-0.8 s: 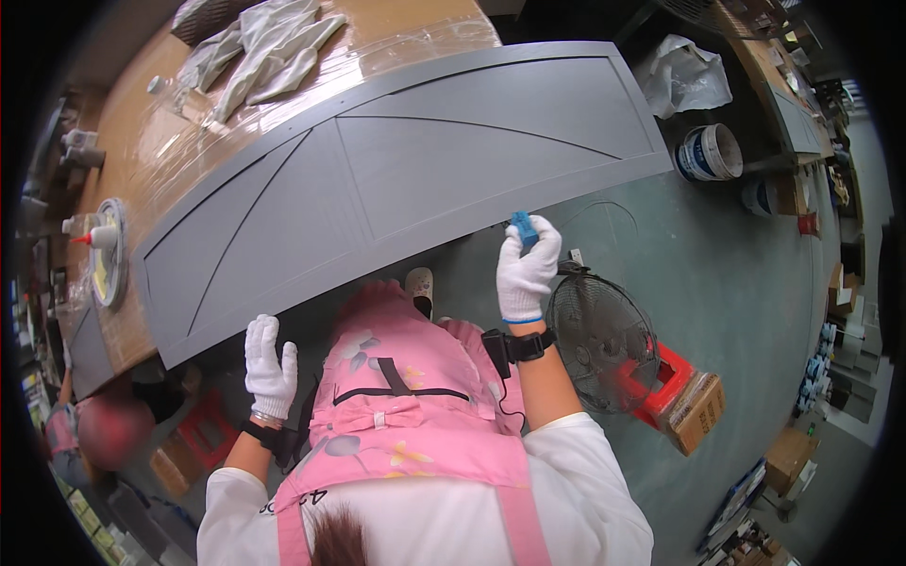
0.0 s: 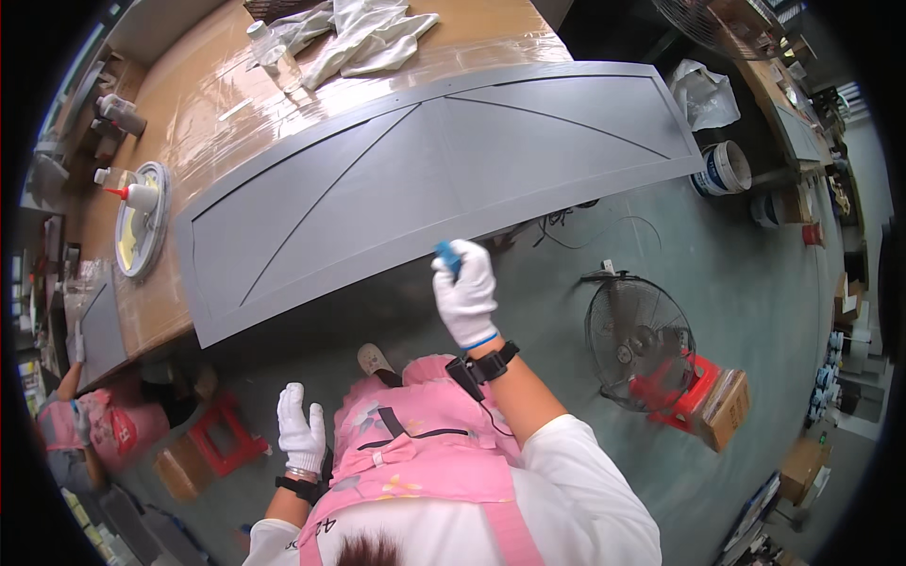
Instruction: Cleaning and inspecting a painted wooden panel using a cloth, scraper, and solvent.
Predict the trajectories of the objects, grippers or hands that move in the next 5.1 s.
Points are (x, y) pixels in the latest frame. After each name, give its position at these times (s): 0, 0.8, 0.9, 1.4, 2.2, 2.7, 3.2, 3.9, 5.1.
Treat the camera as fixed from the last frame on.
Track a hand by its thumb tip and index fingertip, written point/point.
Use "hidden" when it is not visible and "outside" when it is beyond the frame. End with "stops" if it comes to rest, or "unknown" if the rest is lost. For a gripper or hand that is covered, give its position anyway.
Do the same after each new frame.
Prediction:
small blue scraper: (447, 258) (302, 315) (299, 316) (280, 323) (251, 332) (221, 350) (267, 325) (213, 324) (206, 352)
right hand: (451, 260)/(464, 246) (310, 318)/(312, 303) (302, 323)/(303, 308) (280, 326)/(280, 314) (248, 334)/(253, 329) (223, 351)/(217, 344) (261, 327)/(270, 318) (212, 328)/(215, 309) (216, 370)/(217, 354)

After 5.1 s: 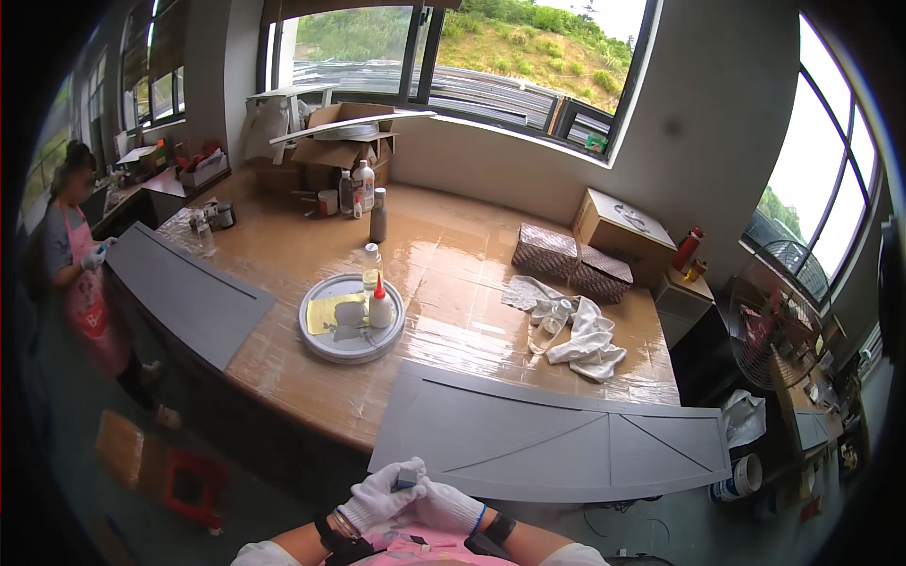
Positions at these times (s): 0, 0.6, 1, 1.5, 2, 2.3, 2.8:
small blue scraper: (405, 483) (351, 485) (378, 519) (387, 529) (380, 523) (351, 501) (340, 457)
grey stained cloth: (529, 294) (529, 294) (529, 294) (533, 300) (586, 267) (641, 293) (578, 487)
white crumpled cloth: (586, 341) (581, 340) (601, 343) (608, 348) stops
left hand: (422, 493)/(417, 468) (369, 481)/(353, 474) (394, 509)/(376, 506) (402, 517)/(382, 519) (396, 514)/(378, 514) (364, 499)/(354, 494) (352, 460)/(351, 455)
right hand: (405, 500)/(400, 488) (600, 321)/(593, 318) (578, 329)/(589, 330) (565, 310)/(583, 303) (609, 288)/(618, 285) (654, 304)/(649, 302) (618, 451)/(613, 447)

